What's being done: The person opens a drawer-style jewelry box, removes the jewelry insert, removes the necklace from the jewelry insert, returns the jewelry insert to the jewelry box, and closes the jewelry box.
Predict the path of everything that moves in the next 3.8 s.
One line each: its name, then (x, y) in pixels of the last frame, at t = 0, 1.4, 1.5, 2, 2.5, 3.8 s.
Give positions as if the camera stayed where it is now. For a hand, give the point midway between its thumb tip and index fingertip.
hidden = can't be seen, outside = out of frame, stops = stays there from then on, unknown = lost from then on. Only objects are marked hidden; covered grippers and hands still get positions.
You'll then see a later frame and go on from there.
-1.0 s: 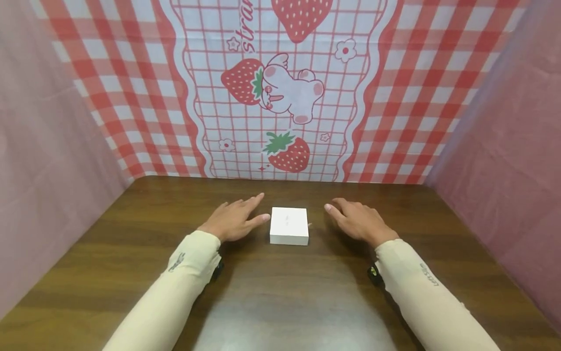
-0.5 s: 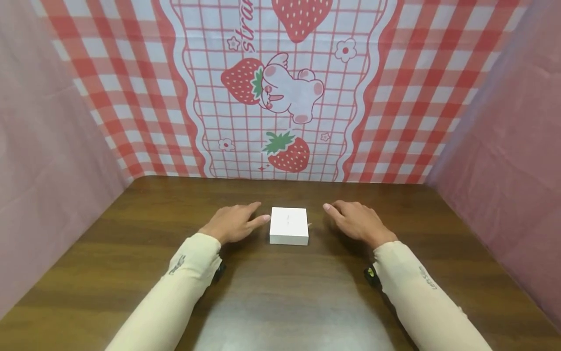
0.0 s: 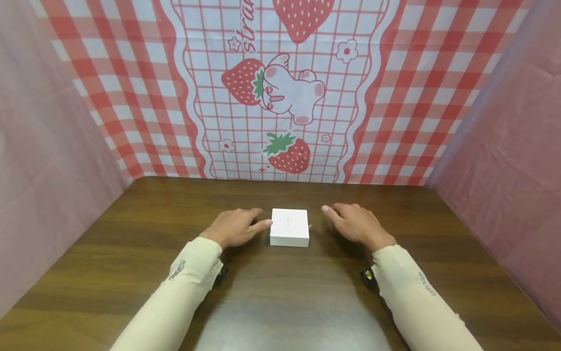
left hand: (272, 215) (283, 218) (283, 217) (286, 219) (290, 223) (287, 225)
right hand: (331, 209) (324, 217) (324, 217) (325, 217) (324, 219) (321, 220)

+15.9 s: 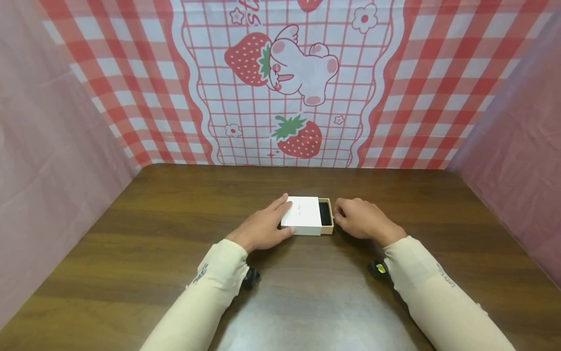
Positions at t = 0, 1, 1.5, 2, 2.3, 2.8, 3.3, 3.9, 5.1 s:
right hand: (341, 216) (342, 217) (344, 216) (345, 217) (347, 217) (349, 218) (351, 218) (352, 218) (355, 218)

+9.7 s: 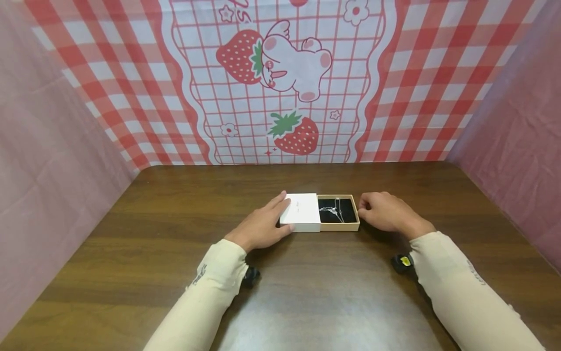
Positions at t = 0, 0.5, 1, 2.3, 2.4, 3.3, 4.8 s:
right hand: (364, 211) (364, 211) (364, 208) (356, 200) (353, 201) (345, 206) (336, 211)

